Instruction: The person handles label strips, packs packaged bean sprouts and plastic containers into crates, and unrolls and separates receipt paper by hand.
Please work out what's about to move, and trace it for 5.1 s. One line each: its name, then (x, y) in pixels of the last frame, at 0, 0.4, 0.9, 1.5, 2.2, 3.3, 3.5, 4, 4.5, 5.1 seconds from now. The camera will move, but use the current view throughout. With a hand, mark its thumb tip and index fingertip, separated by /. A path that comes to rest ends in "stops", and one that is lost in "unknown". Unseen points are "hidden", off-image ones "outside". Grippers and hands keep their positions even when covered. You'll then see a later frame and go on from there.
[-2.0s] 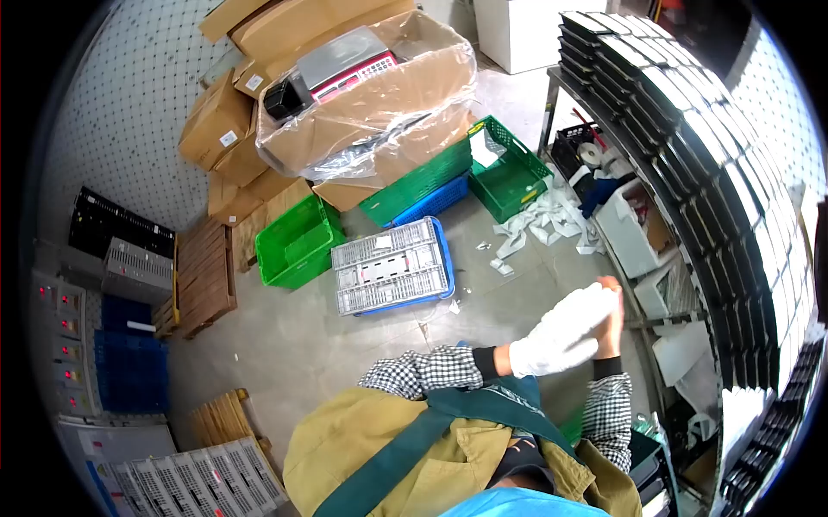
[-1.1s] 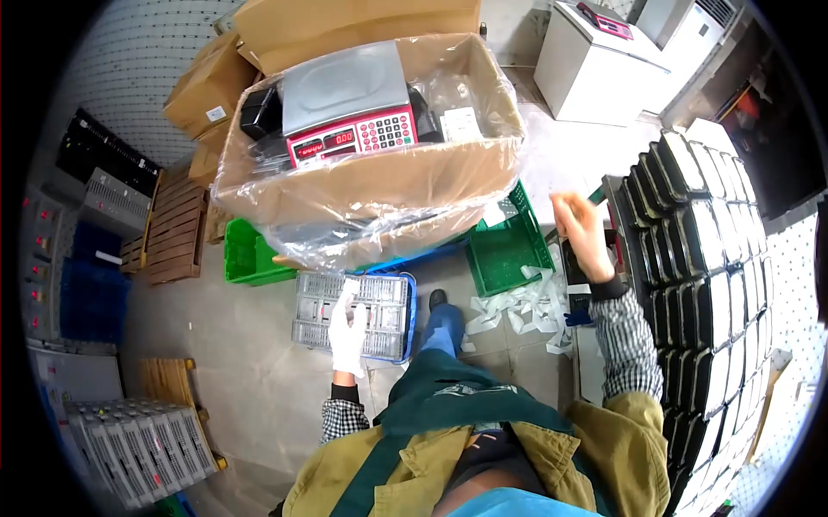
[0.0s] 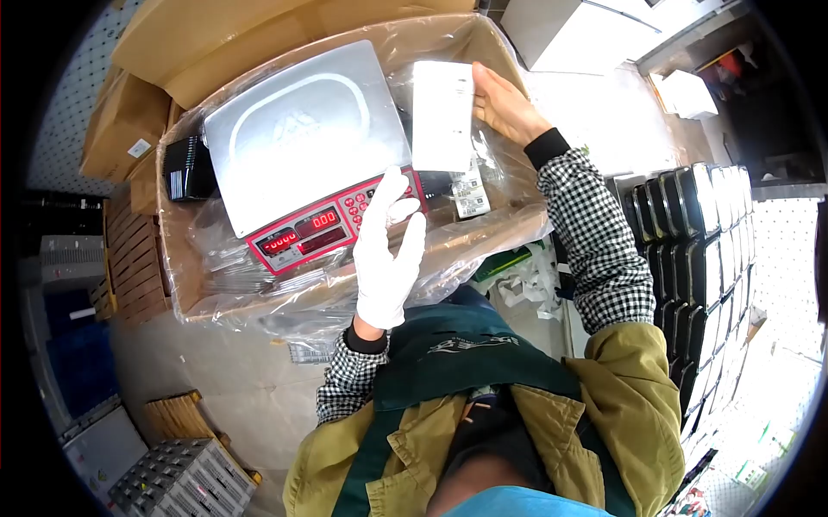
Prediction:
folded stack of white printed labels: (470, 191) (464, 170) (416, 221) (432, 229) (294, 150) stops
white label strip: hidden hidden hidden (455, 270) (450, 179) (474, 247) (449, 276) (454, 259) (441, 262) (492, 290)
sheets of green stickers: hidden hidden hidden hidden hidden (387, 193) (397, 210) (472, 250) (481, 234) (497, 248)
left hand: (418, 221)/(392, 178) (402, 227)/(383, 190) (422, 203)/(426, 165) (430, 242)/(465, 217) (413, 195)/(392, 154) (425, 246)/(416, 207) (407, 252)/(419, 217) (444, 254)/(435, 219) (447, 265)/(446, 234) (478, 262)/(436, 215)
right hand: (471, 71)/(457, 71) (459, 150)/(479, 142) (476, 199)/(465, 156) (478, 244)/(477, 217) (483, 172)/(483, 140) (510, 236)/(488, 195) (487, 290)/(465, 246) (489, 254)/(467, 253) (514, 231)/(507, 228) (529, 273)/(522, 258)

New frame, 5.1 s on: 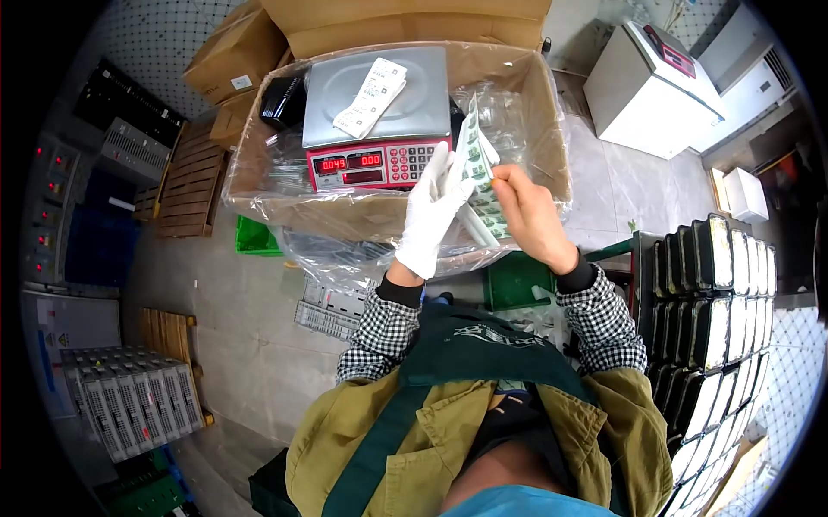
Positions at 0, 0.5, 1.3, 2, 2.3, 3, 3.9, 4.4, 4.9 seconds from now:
white label strip: (474, 217) (442, 182) (408, 173) (389, 181) (412, 238) (446, 201) (487, 176) (515, 174) (520, 174)
sheets of green stickers: (480, 171) (488, 163) (468, 156) (464, 155) (463, 154) (461, 175) (472, 106) (480, 118) (495, 121)
left hand: (465, 180)/(446, 148) (441, 183)/(439, 151) (394, 165)/(411, 144) (385, 159)/(353, 146) (418, 179)/(378, 137) (380, 170)/(394, 158) (460, 86)/(469, 77) (461, 93)/(466, 84) (437, 90)/(419, 75)
right hand: (497, 186)/(495, 176) (530, 162)/(519, 159) (531, 155)/(519, 149) (527, 141)/(511, 139) (532, 138)/(514, 136) (534, 138)/(523, 138) (511, 164)/(506, 152) (534, 181)/(538, 180) (575, 221)/(564, 205)

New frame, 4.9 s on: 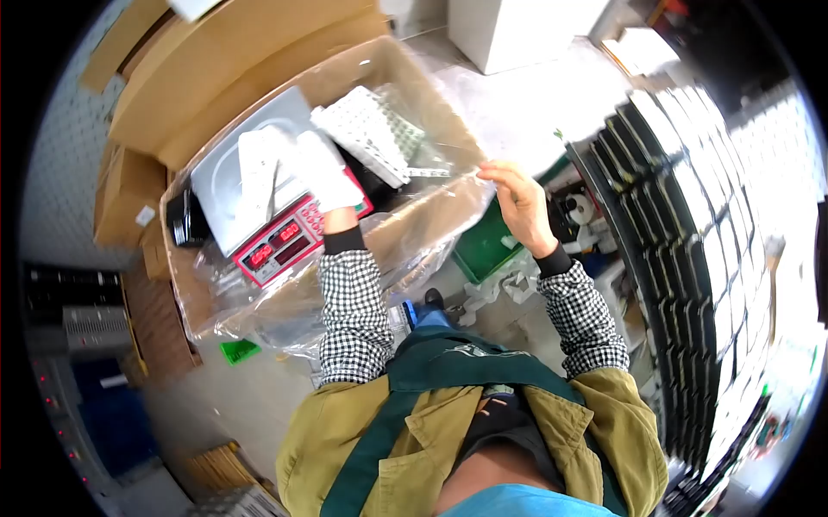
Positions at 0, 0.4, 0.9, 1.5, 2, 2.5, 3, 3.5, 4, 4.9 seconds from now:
left hand: (307, 136)/(283, 131) (602, 303)/(602, 269) (619, 469)/(630, 468) (632, 485)/(635, 486) outside/(627, 514) (621, 514)/(629, 511) outside outside outside outside
right hand: (504, 185)/(485, 176) (589, 380)/(588, 373) (560, 509)/(562, 507) outside outside outside outside outside outside (593, 516)/(588, 512)

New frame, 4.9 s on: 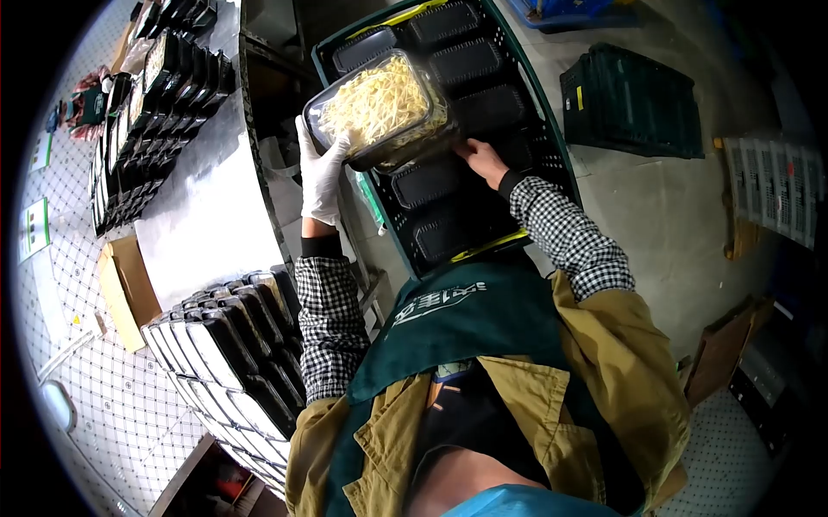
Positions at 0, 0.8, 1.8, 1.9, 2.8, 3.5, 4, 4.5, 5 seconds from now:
black tray of bean sprouts: (502, 158) (484, 224) (365, 111) (362, 110) (275, 124) (136, 248) (155, 264) (156, 274) (148, 273)
left hand: (348, 134)/(309, 113) (320, 140)/(316, 116) (310, 120)/(327, 110) (307, 121)/(326, 112) (211, 181)/(237, 147) (121, 291)/(130, 273) (141, 298)/(147, 292) (153, 304)/(156, 299) (149, 300)/(156, 294)
right hand: (450, 150)/(455, 148) (508, 206)/(489, 180) (468, 143)/(467, 153) (463, 143)/(460, 147) (460, 129)/(457, 125) (203, 192)/(203, 195) (207, 231)/(210, 229) (172, 233)/(178, 236) (139, 234)/(158, 233)

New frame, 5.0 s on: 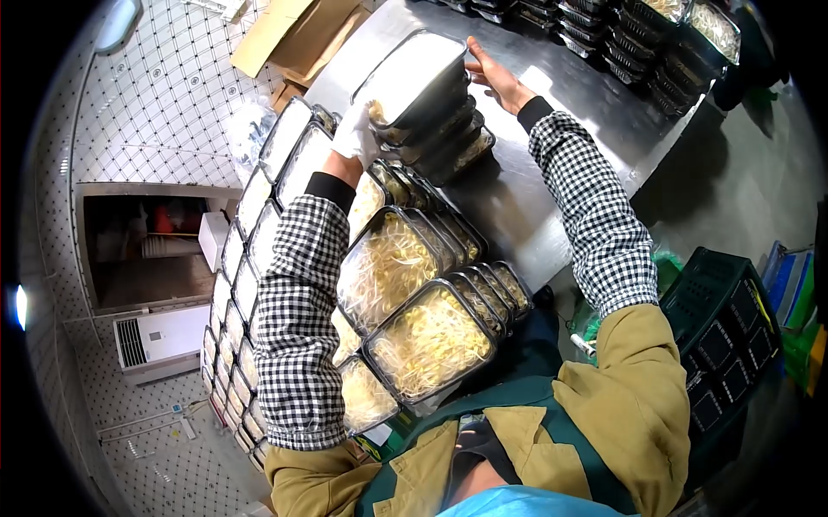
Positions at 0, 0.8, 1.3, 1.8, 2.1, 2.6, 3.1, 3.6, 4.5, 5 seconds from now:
black tray of bean sprouts: (414, 78) (515, 186) (480, 170) (449, 141) (437, 132) (446, 124) stops
black tray of bean sprouts: (659, 401) (659, 401) (659, 401) (659, 401) (659, 401) (659, 401) (644, 396) (660, 384) (663, 402) (661, 406)
left hand: (368, 96)/(380, 102) (495, 172)/(491, 176) (334, 251)/(337, 188) (246, 334)/(257, 303) (251, 340)/(262, 310) (431, 492)/(438, 392) (636, 386)/(671, 371) (657, 378)/(658, 361) (643, 359)/(648, 361) (646, 366)/(648, 364)
right hand: (475, 41)/(464, 61) (548, 172)/(539, 169) (502, 172)/(533, 173) (463, 142)/(502, 149) (449, 132)/(492, 142) (572, 209)/(585, 194) (628, 411)/(656, 387) (676, 379)/(665, 384) (689, 391)/(671, 392) (670, 400)/(665, 394)

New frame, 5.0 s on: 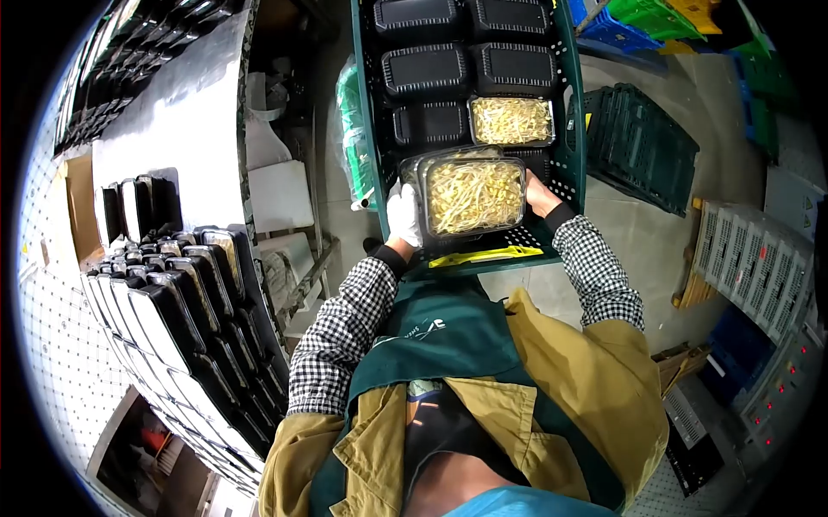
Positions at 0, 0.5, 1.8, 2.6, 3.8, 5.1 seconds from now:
black tray of bean sprouts: (475, 194) (490, 206) (159, 184) (157, 151) (195, 191) (195, 191)
black tray of bean sprouts: (446, 163) (455, 167) hidden (143, 202) stops
black tray of bean sprouts: (511, 120) (511, 120) hidden hidden (537, 115) (411, 42)
black tray of bean sprouts: hidden hidden hidden hidden (494, 197) (293, 156)
left hand: (409, 180)/(421, 174) (417, 200)/(413, 195) (186, 227)/(207, 196) (177, 184)/(190, 159) (451, 145)/(453, 138) (258, 189)/(280, 159)
right hand: (500, 177)/(493, 176) (539, 179)/(537, 157) (197, 114)/(231, 107) (214, 123)/(216, 139) (566, 131)/(582, 127) (462, 16)/(422, 29)

